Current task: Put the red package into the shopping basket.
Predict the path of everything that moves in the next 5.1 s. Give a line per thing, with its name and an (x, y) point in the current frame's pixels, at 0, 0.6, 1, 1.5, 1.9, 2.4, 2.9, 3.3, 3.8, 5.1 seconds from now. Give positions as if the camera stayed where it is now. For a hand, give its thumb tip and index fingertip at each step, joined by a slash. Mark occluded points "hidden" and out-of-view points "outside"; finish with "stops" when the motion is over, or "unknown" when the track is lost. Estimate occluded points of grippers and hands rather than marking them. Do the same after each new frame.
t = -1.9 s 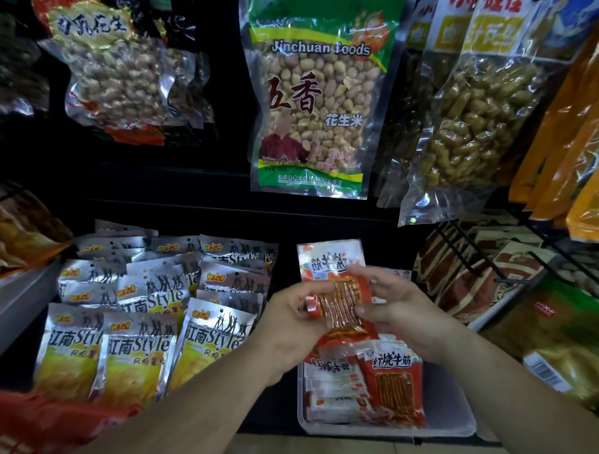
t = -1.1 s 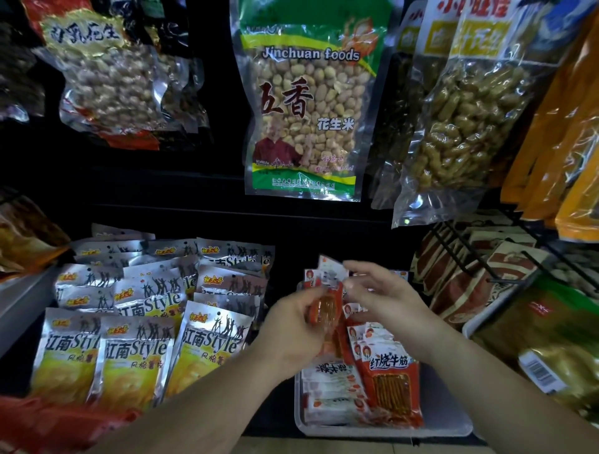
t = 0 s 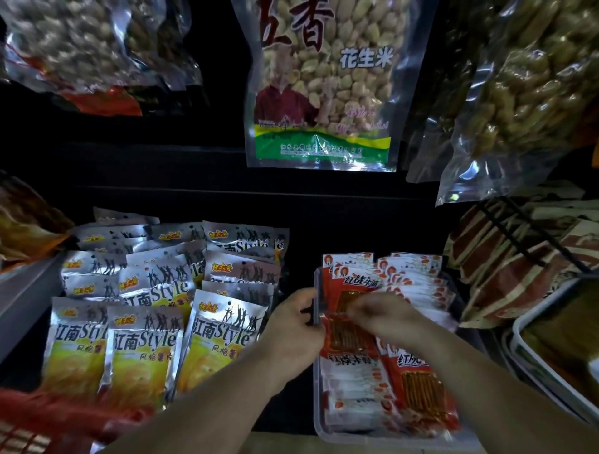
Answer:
red snack packet with white top: (350, 289) (339, 283) (341, 277) (344, 325) (362, 329) (362, 303) (345, 292) (366, 337) (366, 329) (348, 315)
left hand: (339, 317)/(332, 294) (316, 304)/(312, 269) (316, 296)/(319, 276) (327, 302)/(332, 279) (345, 326)/(340, 276) (360, 337)/(325, 247) (348, 315)/(374, 287) (341, 321)/(335, 307) (336, 316)/(340, 263) (352, 294)/(355, 294)
right hand: (346, 311)/(341, 313) (364, 280)/(356, 282) (344, 256)/(343, 246) (360, 299)/(365, 287) (377, 311)/(366, 271) (381, 350)/(378, 250) (353, 290)/(351, 246) (370, 290)/(354, 246) (374, 302)/(372, 242) (378, 284)/(384, 243)

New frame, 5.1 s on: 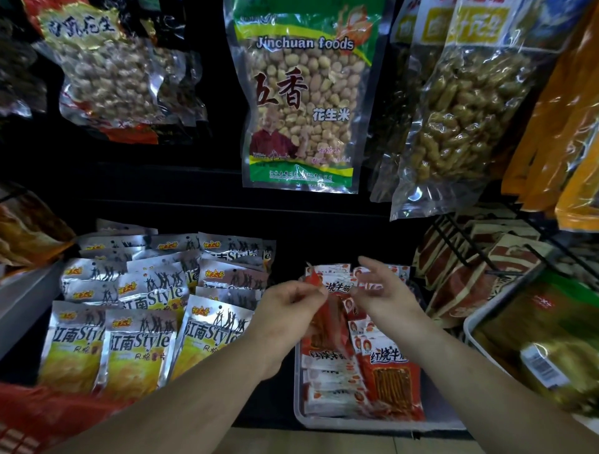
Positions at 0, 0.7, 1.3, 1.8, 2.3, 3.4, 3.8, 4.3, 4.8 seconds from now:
red snack packet with white top: (323, 311) (334, 299) (327, 338) (328, 346) stops
red snack packet with white top: hidden hidden (325, 292) (322, 290) (319, 286) (326, 312) (324, 300) (312, 284) (331, 308)
left hand: (326, 291)/(328, 291) (312, 318)/(311, 295) (308, 305)/(303, 288) (301, 304)/(303, 285) (297, 300)/(293, 278) (316, 300)/(308, 257) (327, 320)/(318, 271) (317, 310)/(305, 265) (313, 303)/(310, 287)
right hand: (348, 285)/(354, 252) (354, 290)/(344, 273) (346, 333)/(331, 324) (333, 289)/(336, 266) (336, 276)/(330, 276) (333, 292)/(328, 260) (336, 308)/(332, 275) (327, 316)/(324, 259) (344, 285)/(331, 250)

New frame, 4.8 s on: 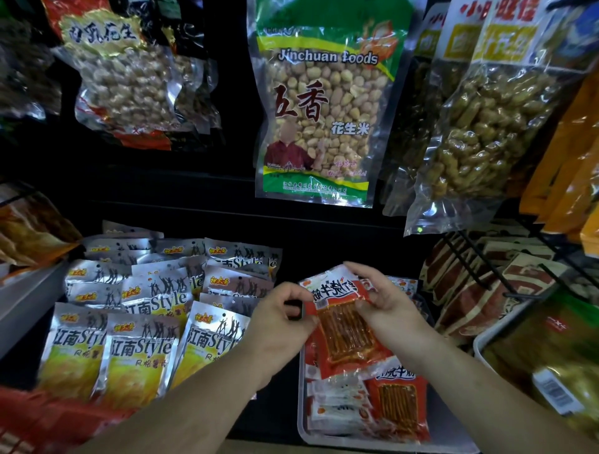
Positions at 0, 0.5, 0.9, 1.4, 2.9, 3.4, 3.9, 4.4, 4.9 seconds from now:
red snack packet with white top: (343, 326) (345, 331) (337, 311) (338, 304) (318, 340) (329, 348) stops
red snack packet with white top: hidden hidden hidden hidden (331, 303) (331, 303) (329, 305) (338, 287) (327, 362)
left hand: (322, 317)/(319, 301) (335, 342)/(333, 291) (338, 349)/(335, 288) (347, 311)/(342, 286) (309, 322)/(290, 289) (313, 324)/(297, 292) (292, 320)/(281, 287) (307, 316)/(298, 288) (323, 331)/(315, 309)
right hand: (354, 300)/(342, 263) (346, 301)/(340, 272) (350, 340)/(339, 285) (342, 348)/(333, 271) (311, 322)/(318, 340) (330, 311)/(325, 302) (343, 291)/(340, 289) (350, 267)/(345, 259) (353, 323)/(371, 319)

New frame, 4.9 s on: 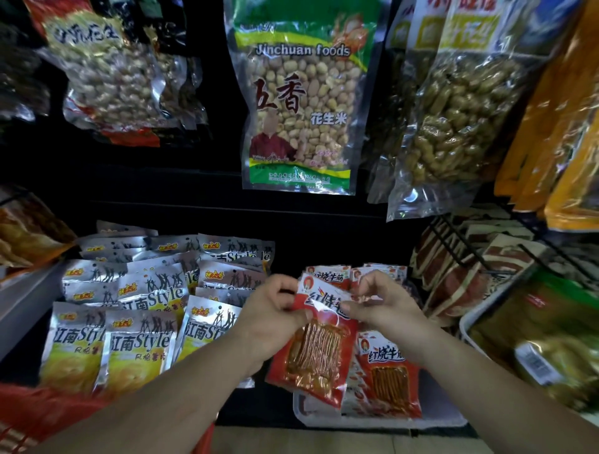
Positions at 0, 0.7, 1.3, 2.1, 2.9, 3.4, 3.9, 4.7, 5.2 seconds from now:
red snack packet with white top: (316, 343) (334, 322) (318, 285) (332, 293) (327, 301) (327, 312) (323, 326) (329, 347) (329, 347)
red snack packet with white top: (328, 276) (328, 276) (328, 276) (328, 276) (328, 276) (328, 276) (328, 276) (311, 265) (294, 314)
left hand: (313, 315)/(305, 295) (323, 326)/(322, 286) (326, 322)/(330, 303) (325, 326)/(318, 274) (324, 306)/(314, 283) (309, 320)/(300, 291) (304, 316)/(284, 283) (290, 304)/(284, 277) (309, 307)/(308, 277)
right hand: (342, 306)/(359, 302) (340, 296)/(337, 273) (317, 285)/(312, 257) (339, 293)/(337, 262) (323, 335)/(305, 264) (354, 279)/(351, 280) (333, 326)/(322, 320) (330, 268)/(328, 266) (324, 291)/(318, 277)

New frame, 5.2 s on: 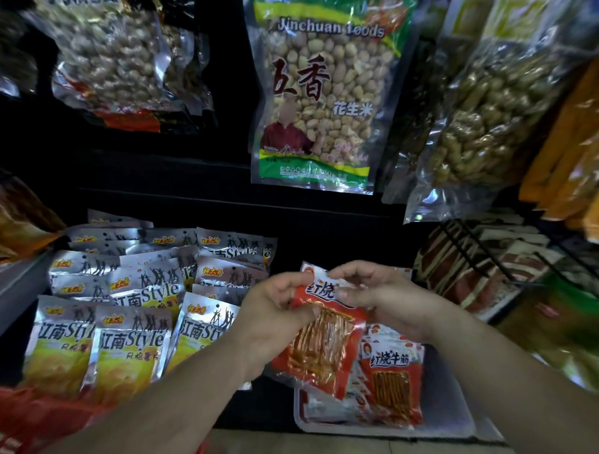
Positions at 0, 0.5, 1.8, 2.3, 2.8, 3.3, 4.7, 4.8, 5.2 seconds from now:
red snack packet with white top: (321, 332) (332, 317) (345, 316) (347, 303) (330, 293) (336, 315) (341, 320) stops
red snack packet with white top: (391, 384) (391, 384) (391, 384) (391, 384) (391, 384) (391, 384) (391, 384) (393, 383) (390, 371)
left hand: (318, 312)/(317, 280) (329, 316)/(321, 266) (329, 316)/(332, 271) (345, 343)/(349, 282) (339, 299)/(334, 268) (317, 316)/(330, 291) (379, 356)/(371, 326) (381, 355)/(373, 326) (367, 346)/(365, 325)
right hand: (334, 296)/(328, 280) (345, 305)/(340, 265) (352, 298)/(349, 254) (353, 298)/(358, 245) (342, 337)/(332, 260) (346, 292)/(344, 263) (400, 353)/(390, 326) (399, 355)/(393, 332) (395, 343)/(394, 338)

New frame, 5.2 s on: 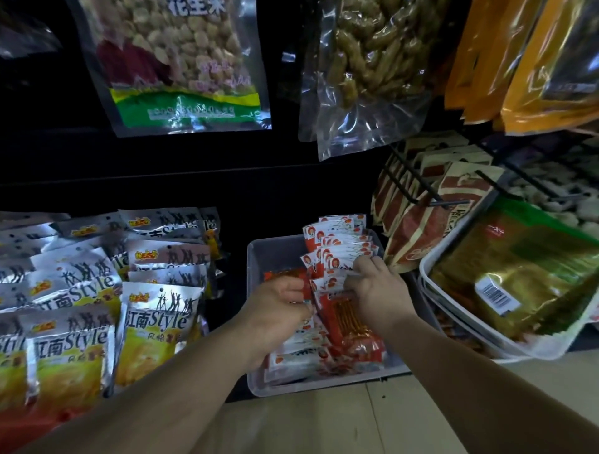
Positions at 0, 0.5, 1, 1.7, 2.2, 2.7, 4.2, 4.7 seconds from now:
red snack packet with white top: (349, 321) (337, 320) (326, 371) (361, 320) (305, 301) (355, 342) (348, 298) (355, 331)
left hand: (311, 303)/(309, 281) (322, 319)/(311, 271) (326, 344)/(309, 262) (337, 356)/(335, 251) (311, 313)/(320, 256) (329, 308)/(323, 252) (351, 329)/(349, 289) (320, 332)/(343, 305)
right hand: (350, 293)/(349, 288) (330, 290)/(349, 268) (408, 302)/(409, 263) (370, 330)/(377, 236) (363, 278)/(380, 202) (387, 272)/(377, 229) (371, 276)/(368, 275) (358, 373)/(379, 369)

